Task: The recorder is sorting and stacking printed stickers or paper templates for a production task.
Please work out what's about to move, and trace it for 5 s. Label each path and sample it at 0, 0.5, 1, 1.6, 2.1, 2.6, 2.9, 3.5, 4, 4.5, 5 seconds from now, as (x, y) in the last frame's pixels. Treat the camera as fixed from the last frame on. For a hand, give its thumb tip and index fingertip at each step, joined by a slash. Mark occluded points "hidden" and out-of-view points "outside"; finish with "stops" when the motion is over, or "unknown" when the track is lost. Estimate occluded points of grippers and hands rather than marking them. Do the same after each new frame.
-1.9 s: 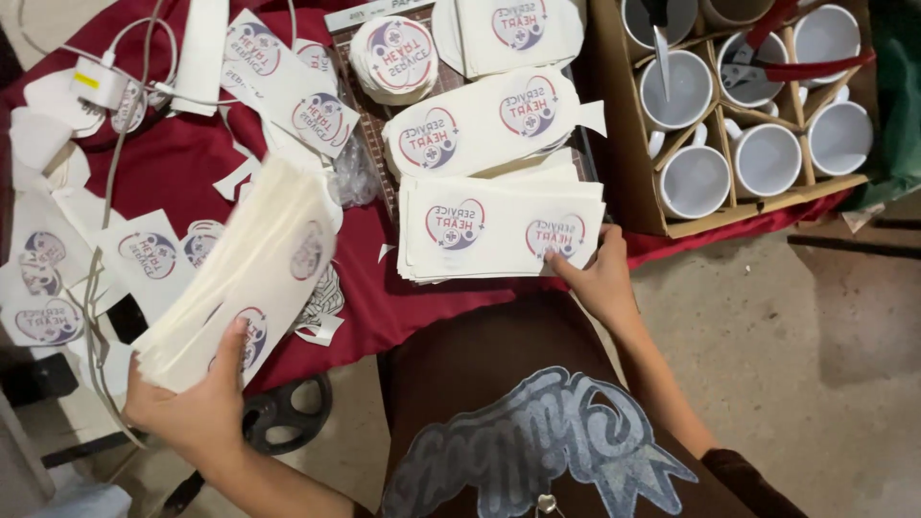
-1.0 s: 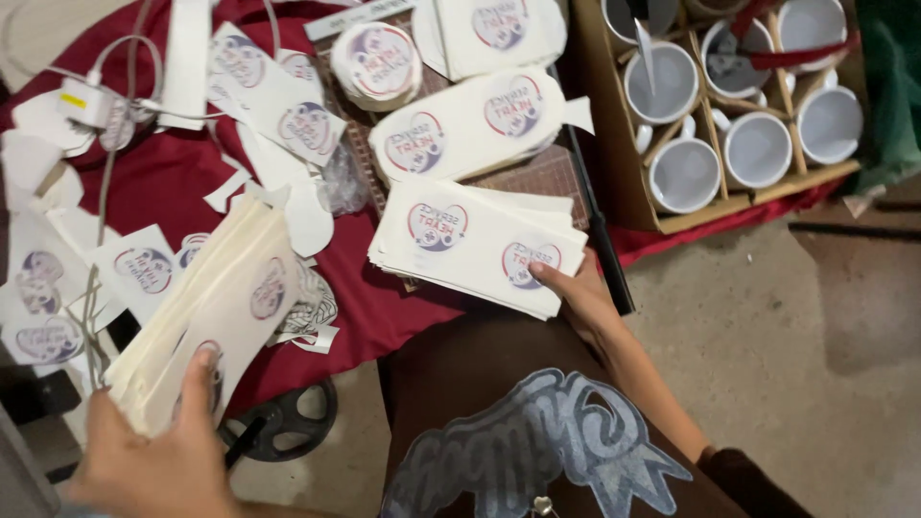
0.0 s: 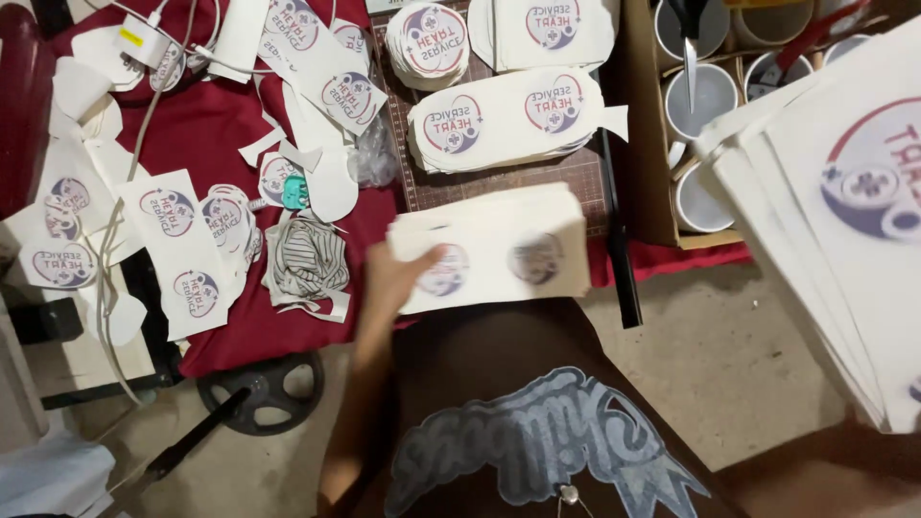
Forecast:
stack of rectangular printed sheets: (489, 252) (501, 235) (515, 216) (508, 192) (504, 188) (426, 215) (413, 213) (507, 160) hidden hidden hidden
stack of rectangular printed sheets: (842, 216) (535, 223) (530, 356) (532, 262) (520, 251) (529, 215) (548, 210) (521, 217) (498, 237) (491, 258) (505, 232)
left hand: (439, 251)/(431, 237) (438, 207)/(457, 201) (422, 216)/(453, 205) (447, 239)/(431, 205) (402, 237)/(431, 221) (390, 223)/(411, 197) (384, 226)/(432, 204) (431, 226)/(423, 242) (441, 250)/(397, 231) (434, 279)/(424, 246) (450, 265)/(433, 228)
right hand: (782, 366)/(769, 338) (593, 239)/(588, 212) (624, 385)/(602, 305) (598, 271)/(590, 235) (588, 256)/(578, 217) (620, 226)/(581, 205) (650, 216)/(608, 195) (575, 218)/(582, 191) (543, 251)/(583, 211) (550, 266)/(597, 240) (572, 258)/(585, 203)

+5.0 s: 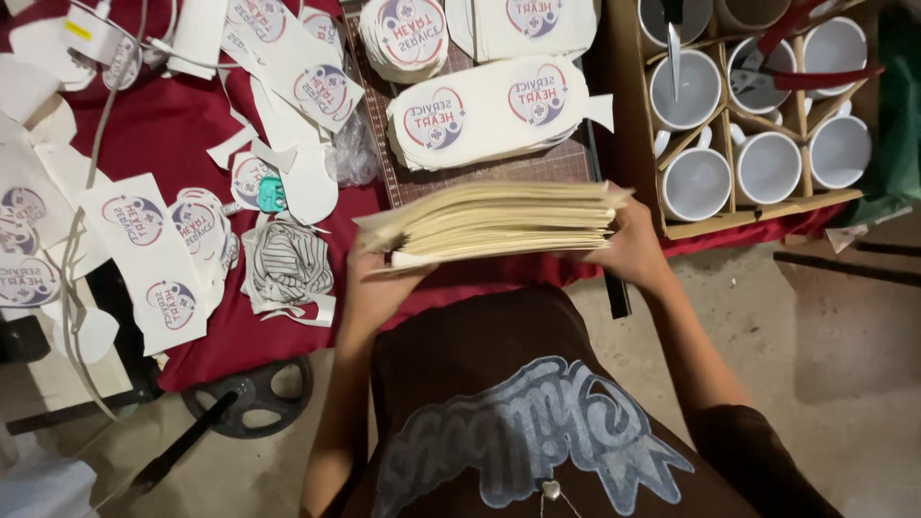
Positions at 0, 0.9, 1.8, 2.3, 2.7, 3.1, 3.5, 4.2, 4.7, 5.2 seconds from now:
stack of rectangular printed sheets: (492, 226) (509, 227) (516, 192) (496, 247) (497, 251) (493, 218) (512, 256) (536, 266) (485, 229) (478, 228)
thin stack of rectangular printed sheets: hidden hidden hidden hidden (494, 268) (441, 290) (271, 276) (372, 259) (237, 282) (258, 290)
left hand: (437, 264)/(417, 226) (464, 274)/(400, 204) (462, 247)/(409, 193) (455, 288)/(390, 230) (431, 273)/(412, 252) (318, 331)/(273, 323) (194, 325)/(152, 323) (346, 253)/(325, 223) (161, 324)/(126, 307) (182, 320)/(150, 300)
right hand: (562, 249)/(573, 191) (562, 254)/(586, 185) (566, 224)/(602, 155) (554, 268)/(569, 210) (570, 275)/(580, 222) (611, 240)/(571, 219) (579, 283)/(576, 238) (634, 277)/(598, 244) (536, 248)/(565, 196) (491, 281)/(486, 194)

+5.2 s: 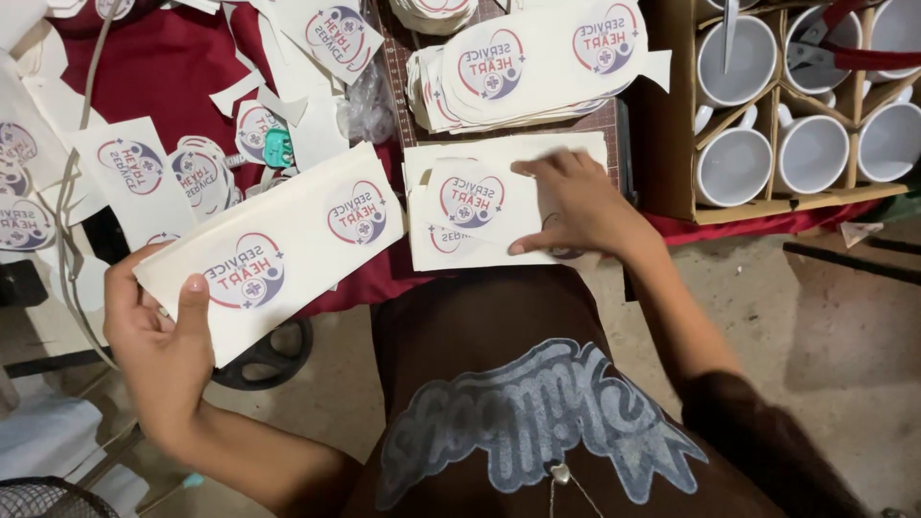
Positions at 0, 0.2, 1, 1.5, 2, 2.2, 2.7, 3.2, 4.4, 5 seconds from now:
stack of rectangular printed sheets: (507, 201) (505, 217) (552, 249) (581, 240) (498, 195) (495, 201) (499, 205) (494, 215) (518, 166) (521, 160)
thin stack of rectangular printed sheets: (276, 252) (271, 263) (346, 201) (490, 189) hidden hidden hidden hidden hidden hidden
left hand: (197, 277)/(164, 255) (183, 295)/(147, 269) (250, 217)/(212, 187) (425, 185)/(424, 153) (379, 187)/(411, 173) (444, 221)/(417, 172) (434, 231)/(400, 195) (436, 250)/(413, 208) (453, 225)/(399, 138) (462, 207)/(404, 136)
right hand: (516, 258)/(518, 165) (513, 258)/(518, 167) (602, 294)/(591, 232) (650, 283)/(618, 218) (512, 233)/(493, 168) (513, 251)/(482, 155) (563, 256)/(613, 195) (558, 254)/(572, 213) (580, 195)/(603, 134) (587, 191)/(616, 120)

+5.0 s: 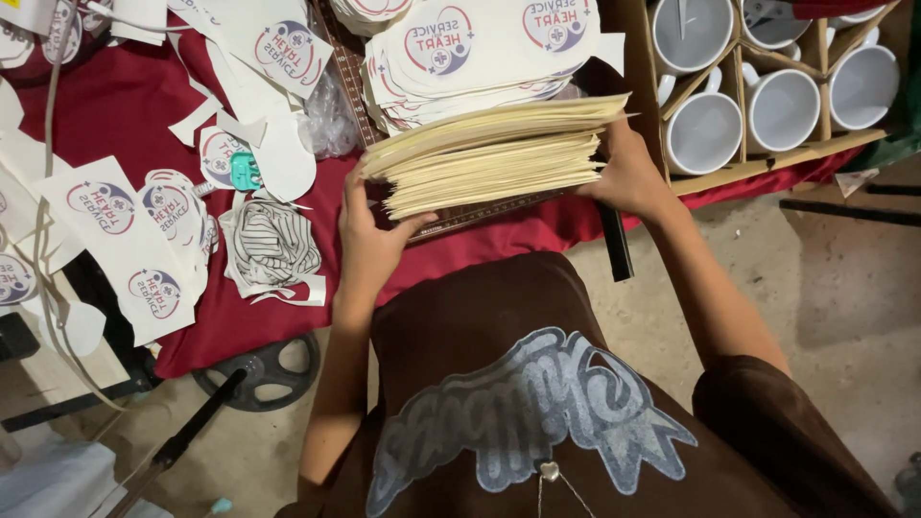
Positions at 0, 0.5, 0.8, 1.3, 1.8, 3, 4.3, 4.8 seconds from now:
stack of rectangular printed sheets: (492, 158) (492, 149) (497, 171) (491, 179) (493, 171) (494, 159) (498, 179) (492, 173)
left hand: (437, 214)/(368, 151) (427, 202)/(366, 140) (419, 209)/(365, 163) (437, 222)/(392, 145) (448, 226)/(365, 141) (425, 210)/(387, 166) (454, 228)/(370, 181) (486, 249)/(477, 130)
right hand: (566, 181)/(586, 105) (557, 173)/(585, 105) (566, 184)/(581, 123) (559, 195)/(563, 125) (553, 201)/(579, 97) (567, 184)/(582, 106) (560, 185)/(624, 111) (544, 231)/(523, 128)

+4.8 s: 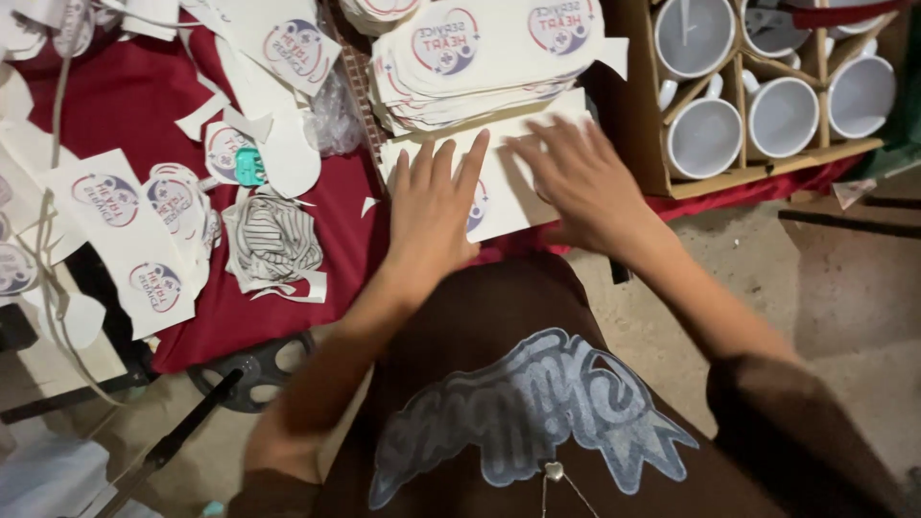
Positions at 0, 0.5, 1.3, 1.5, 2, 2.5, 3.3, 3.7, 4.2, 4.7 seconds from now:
stack of rectangular printed sheets: (489, 173) (492, 169) (487, 170) (485, 174) (479, 185) (479, 185) (479, 185) (479, 185) (479, 201) (481, 195)
single sheet with two heart logos: (127, 242) (127, 242) (127, 242) (127, 242) (127, 242) (119, 235) (369, 295) (520, 281) (671, 306) (686, 293)
left hand: (482, 247)/(475, 129) (442, 229)/(477, 129) (441, 219)/(475, 129) (441, 224)/(472, 128) (451, 269)/(400, 149) (163, 282)/(86, 271) (306, 303)/(318, 273) (452, 265)/(464, 239) (467, 275)/(518, 180) (462, 254)/(513, 164)
right hand: (540, 231)/(521, 128) (543, 226)/(495, 137) (540, 223)/(485, 130) (545, 218)/(485, 126) (531, 249)/(471, 136) (306, 336)/(248, 249) (400, 297)/(444, 219) (537, 289)/(543, 267) (679, 324)/(684, 301) (695, 313)/(695, 291)

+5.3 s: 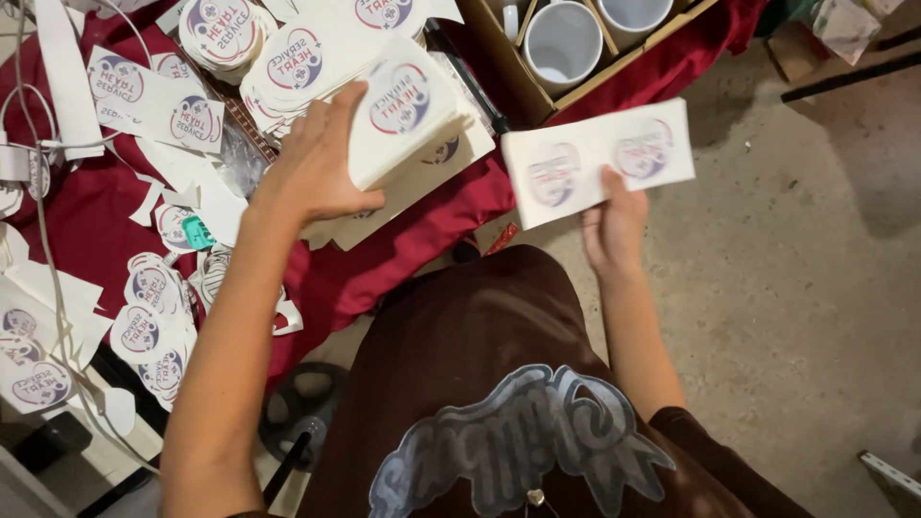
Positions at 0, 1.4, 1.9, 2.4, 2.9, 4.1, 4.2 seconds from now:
stack of rectangular printed sheets: (377, 132) (395, 131) (374, 138) (395, 138) stops
bunch of rounded printed cutouts: (151, 328) (151, 328) (151, 328) (151, 328) (218, 290) (81, 373) (62, 390)
left hand: (378, 204)/(360, 85) (398, 204)/(383, 90) (390, 200)/(370, 87) (274, 250)/(198, 238) (221, 337)/(213, 353) (57, 424)/(44, 407) (21, 451)/(16, 433)
right hand: (606, 172)/(606, 154) (469, 175)/(485, 135) (438, 150)/(466, 77) (391, 209)/(369, 143) (200, 298)/(154, 264) (152, 318)/(102, 283) (171, 320)/(100, 285)

